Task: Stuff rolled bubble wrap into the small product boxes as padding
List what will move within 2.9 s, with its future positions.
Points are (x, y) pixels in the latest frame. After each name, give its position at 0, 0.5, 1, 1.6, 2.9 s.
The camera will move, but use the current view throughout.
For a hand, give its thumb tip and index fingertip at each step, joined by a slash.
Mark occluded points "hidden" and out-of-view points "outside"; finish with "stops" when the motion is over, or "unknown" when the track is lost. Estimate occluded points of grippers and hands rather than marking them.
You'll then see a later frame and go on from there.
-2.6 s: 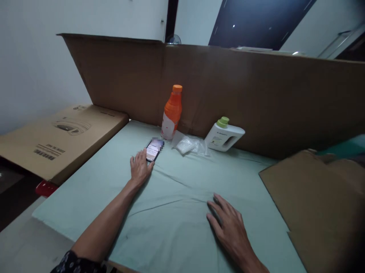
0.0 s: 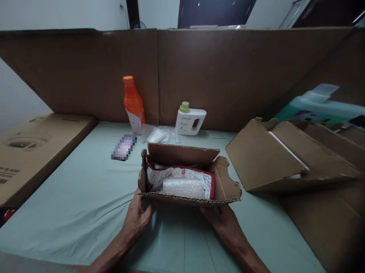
small cardboard box with red and white pouch: (185, 178) (185, 161) (181, 168) (177, 161) (176, 160)
rolled bubble wrap: (184, 187) (184, 170) (181, 179) (179, 170) hidden
left hand: (153, 198)/(151, 194) (156, 182)/(156, 177) (152, 186)/(150, 189) (155, 182)/(153, 180) (156, 183)/(152, 169)
right hand: (201, 202)/(202, 188) (200, 183)/(201, 179) (201, 182)/(199, 177) (201, 183)/(200, 179) (235, 154)/(221, 154)

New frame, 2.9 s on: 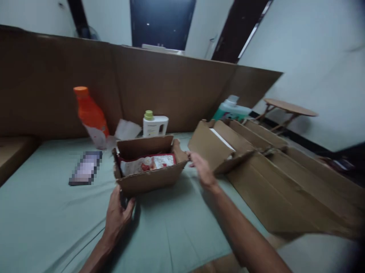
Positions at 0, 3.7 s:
small cardboard box with red and white pouch: (149, 167) (253, 206)
left hand: (132, 196)/(126, 182) (179, 196)/(182, 192)

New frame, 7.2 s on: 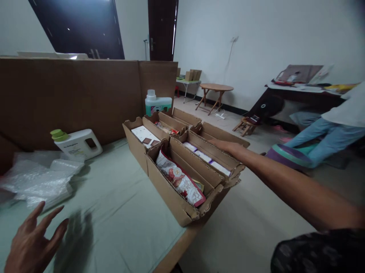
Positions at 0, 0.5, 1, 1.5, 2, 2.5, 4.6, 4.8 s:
small cardboard box with red and white pouch: (181, 184) (181, 184) (181, 184) (181, 184) (181, 184) (181, 184) (112, 229) (49, 224)
small folded bubble wrap: hidden hidden (204, 115) (107, 198) (114, 201) (0, 200) hidden hidden

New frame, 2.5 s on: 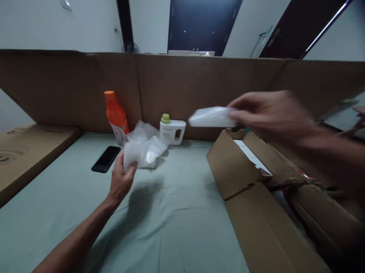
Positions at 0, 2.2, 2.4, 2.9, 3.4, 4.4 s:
small cardboard box with red and white pouch: (274, 231) (174, 227) (141, 184) (137, 187) (131, 183) (131, 184)
rectangular bubble wrap sheet: hidden hidden hidden (148, 149) (167, 149) (208, 197)
left hand: (136, 161)/(129, 149) (127, 240)/(130, 214) (111, 208)/(109, 199) (109, 207)/(108, 200) (109, 207)/(106, 197) (109, 207)/(107, 200)

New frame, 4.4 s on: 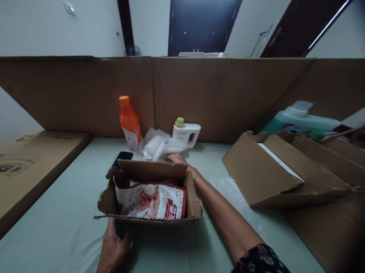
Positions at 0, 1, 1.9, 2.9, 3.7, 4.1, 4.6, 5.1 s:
small cardboard box with red and white pouch: (151, 196) (166, 175) (169, 172) stops
rectangular bubble wrap sheet: (235, 201) (235, 201) (194, 253) (197, 266) outside outside (215, 153) hidden
left hand: (130, 222)/(125, 214) (149, 199)/(141, 178) outside/(176, 264) (177, 263)/(178, 235) (185, 260)/(187, 236) outside/(184, 247) (149, 181)/(157, 176) (151, 169)/(157, 165)
right hand: (164, 159)/(164, 155) (186, 194)/(185, 178) outside/(201, 265) outside outside/(201, 263) outside/(197, 263) (224, 166)/(224, 156) (171, 171)/(171, 175)

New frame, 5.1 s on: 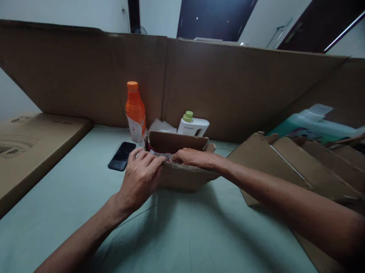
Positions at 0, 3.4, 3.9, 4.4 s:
small cardboard box with red and white pouch: (180, 165) hidden (70, 124) (70, 124)
right hand: (179, 166)/(179, 170) (140, 198)/(136, 193) (136, 207)/(135, 199) (287, 180)/(288, 184)

